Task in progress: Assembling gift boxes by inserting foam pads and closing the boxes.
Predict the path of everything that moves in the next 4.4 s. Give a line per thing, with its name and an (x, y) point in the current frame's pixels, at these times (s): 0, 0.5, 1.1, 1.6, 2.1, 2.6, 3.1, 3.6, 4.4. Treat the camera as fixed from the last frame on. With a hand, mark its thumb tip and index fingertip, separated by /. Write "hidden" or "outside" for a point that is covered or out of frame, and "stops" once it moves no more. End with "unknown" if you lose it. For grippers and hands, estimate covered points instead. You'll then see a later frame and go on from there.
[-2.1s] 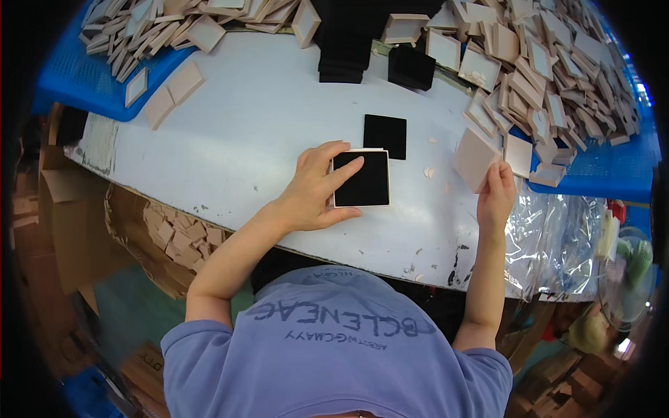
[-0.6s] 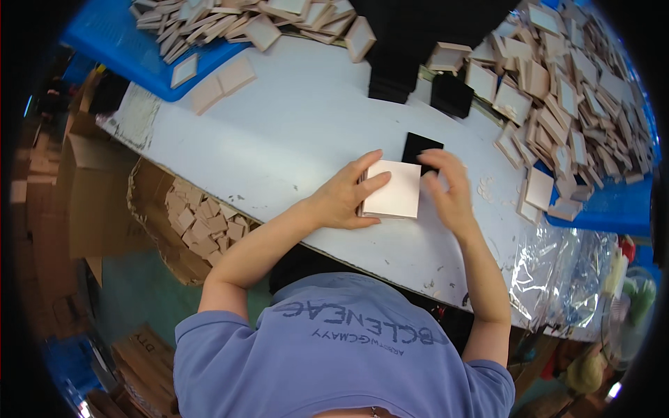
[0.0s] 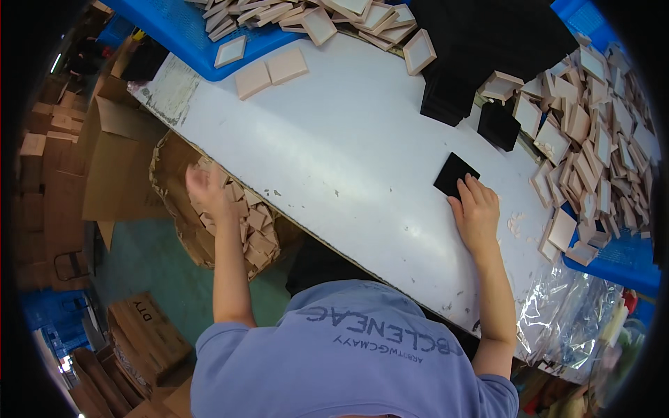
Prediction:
pink box base: (286, 66) (294, 63) (414, 204) (417, 202) (417, 205) (421, 209) (417, 209) (408, 200) (376, 186)
black foam pad: (457, 177) (455, 181) (465, 169) (417, 200) (418, 204) (422, 207) (418, 208) (409, 199) (375, 185)
pink box lid: hidden hidden hidden hidden hidden hidden (562, 199) (544, 189) (437, 191)
left hand: (214, 164)/(195, 163) (307, 75)/(294, 44) (403, 226)/(411, 180) (406, 227)/(424, 179) (409, 230)/(409, 192) (407, 228)/(440, 196) (407, 229)/(426, 197) (396, 226)/(418, 210) (366, 211)/(365, 179)
right hand: (452, 198)/(461, 180) (451, 202)/(459, 185) (463, 195)/(467, 185) (424, 220)/(422, 207) (581, 188)/(592, 191) (545, 155)/(551, 152) (563, 203)/(564, 201) (544, 200)/(544, 197) (451, 214)/(433, 178)

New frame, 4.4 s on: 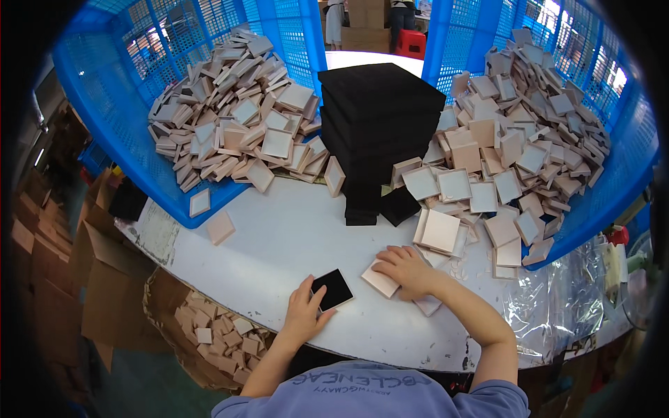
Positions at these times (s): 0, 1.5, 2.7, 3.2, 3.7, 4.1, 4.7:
pink box lid: (383, 277) (370, 297) hidden hidden hidden hidden hidden
pink box base: (219, 227) (218, 227) (378, 296) (376, 294) (373, 293) (374, 292) hidden
black foam pad: hidden hidden (428, 199) (375, 295) (373, 295) (373, 294) hidden
pink box lid: (429, 302) (429, 302) (429, 302) (429, 302) (424, 281) (421, 290) (368, 297)
left hand: (333, 312)/(323, 288) (238, 226)/(216, 210) (377, 322)/(369, 293) (375, 323)/(348, 270) (373, 319)/(372, 288) (372, 317)/(379, 291) (368, 321)/(366, 278)
right hand: (403, 290)/(376, 268) (382, 301)/(371, 274) (432, 211)/(430, 209) (380, 322)/(380, 314) (436, 294)/(439, 294) (419, 311)/(428, 276) (366, 325)/(362, 291)

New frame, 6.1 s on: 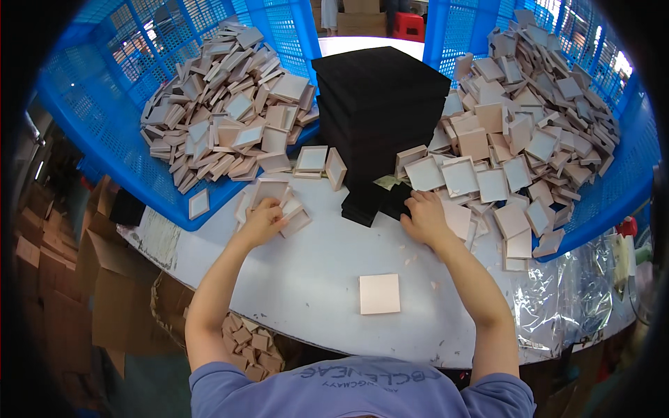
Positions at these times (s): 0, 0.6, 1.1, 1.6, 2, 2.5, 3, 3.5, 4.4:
pink box base: (270, 199) (381, 290) (374, 288) (385, 292) (385, 295) (385, 292) (386, 290) (383, 291) hidden
black foam pad: (398, 202) (399, 232) (370, 287) (384, 291) (388, 285) (385, 291) (386, 289) (382, 290) hidden
pink box lid: (456, 219) (456, 219) (456, 219) (456, 219) (456, 219) (448, 215) (426, 239) (401, 264) (383, 287)
left hand: (283, 225)/(277, 224) (375, 311)/(365, 304) (377, 319)/(355, 269) (381, 316)/(366, 271) (383, 318)/(357, 264) (377, 318)/(381, 277) (379, 315)/(394, 296) (381, 312)/(371, 271) (321, 246)/(310, 234)
right hand: (405, 215)/(408, 205) (420, 248)/(417, 243) (388, 312)/(382, 304) (399, 289)/(403, 268) (399, 271)/(402, 267) (441, 233)/(449, 197) (463, 240)/(430, 213) (405, 294)/(405, 242) (398, 224)/(403, 203)

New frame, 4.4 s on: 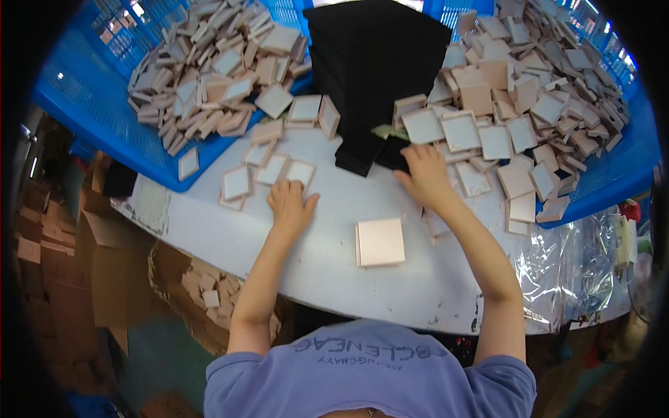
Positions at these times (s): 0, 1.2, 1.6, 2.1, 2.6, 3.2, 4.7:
pink box base: (299, 175) (383, 243) (388, 240) hidden hidden hidden hidden
black foam pad: (394, 155) (380, 239) (384, 238) hidden hidden hidden hidden
pink box lid: (434, 184) (434, 184) (430, 182) (385, 241) (385, 242) (385, 244) hidden
pink box base: (273, 169) (273, 169) (273, 169) (273, 169) (273, 169) (286, 179) (393, 236)
black foam pad: hidden hidden hidden hidden hidden (395, 154) (390, 234)
left hand: (316, 198)/(304, 185) (376, 269)/(367, 221) (376, 265)/(391, 241) (378, 267)/(368, 222) (381, 275)/(382, 223) (295, 195)/(287, 193) (384, 263)/(389, 243)
right hand: (396, 174)/(401, 153) (384, 266)/(387, 262) (427, 203)/(439, 179) (394, 265)/(383, 232) (388, 275)/(376, 241) (396, 174)/(403, 167) (432, 227)/(449, 202)

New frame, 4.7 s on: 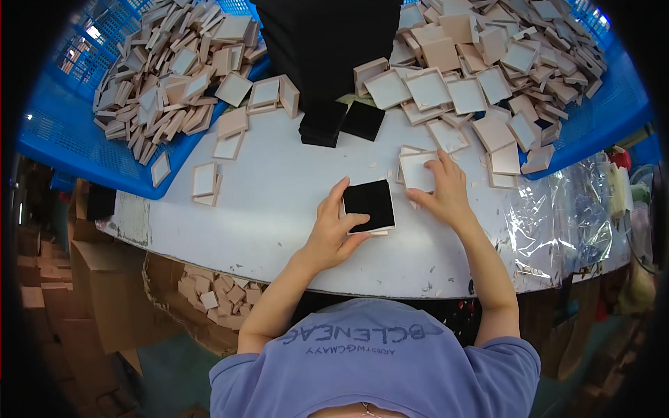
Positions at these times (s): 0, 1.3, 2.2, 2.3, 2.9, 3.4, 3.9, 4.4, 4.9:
pink box lid: (420, 172) (414, 152) (354, 211) (359, 210) (368, 202) (368, 202) hidden hidden hidden
pink box base: (204, 180) (204, 180) (204, 180) (204, 180) (227, 183) (373, 225) (371, 213) (362, 208) (375, 209)
black foam pad: hidden hidden hidden hidden (360, 122) (361, 125) (398, 135) (362, 206) (375, 208)
pink box lid: hidden hidden (412, 167) (412, 167) (412, 167) (412, 167) (412, 167) (412, 167) (423, 150)
left hand: (366, 236)/(368, 215) (366, 236)/(358, 207) (365, 242)/(356, 190) (338, 223)/(318, 175) (239, 194)/(211, 175) (366, 245)/(372, 207) (375, 245)/(368, 199) (373, 244)/(332, 176) (378, 241)/(372, 203)
right hand: (412, 193)/(428, 165) (422, 156)/(418, 147) (356, 228)/(358, 180) (360, 220)/(360, 175) (362, 144)/(368, 129) (366, 135)/(369, 134) (405, 146)/(404, 144) (384, 231)/(379, 222) (437, 161)/(435, 160)

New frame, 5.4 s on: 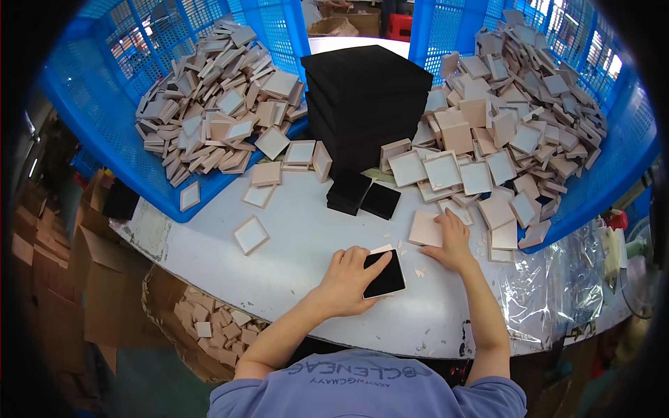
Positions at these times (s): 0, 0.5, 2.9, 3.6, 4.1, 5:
pink box lid: (426, 229) (390, 248) hidden hidden hidden hidden
pink box base: (251, 235) (251, 235) (249, 233) (344, 267) (357, 272) (366, 282)
black foam pad: (380, 201) (380, 201) (380, 201) (412, 187) (358, 272) (367, 283)
left hand: (377, 297)/(386, 256) (374, 298)/(359, 247) (262, 248)/(247, 231) (343, 287)/(336, 259) (358, 297)/(343, 251) (365, 304)/(376, 270)
right hand: (424, 251)/(438, 220) (395, 274)/(401, 233) (381, 241)/(386, 211) (420, 196)/(418, 196) (367, 292)/(364, 289) (480, 185)/(495, 174)

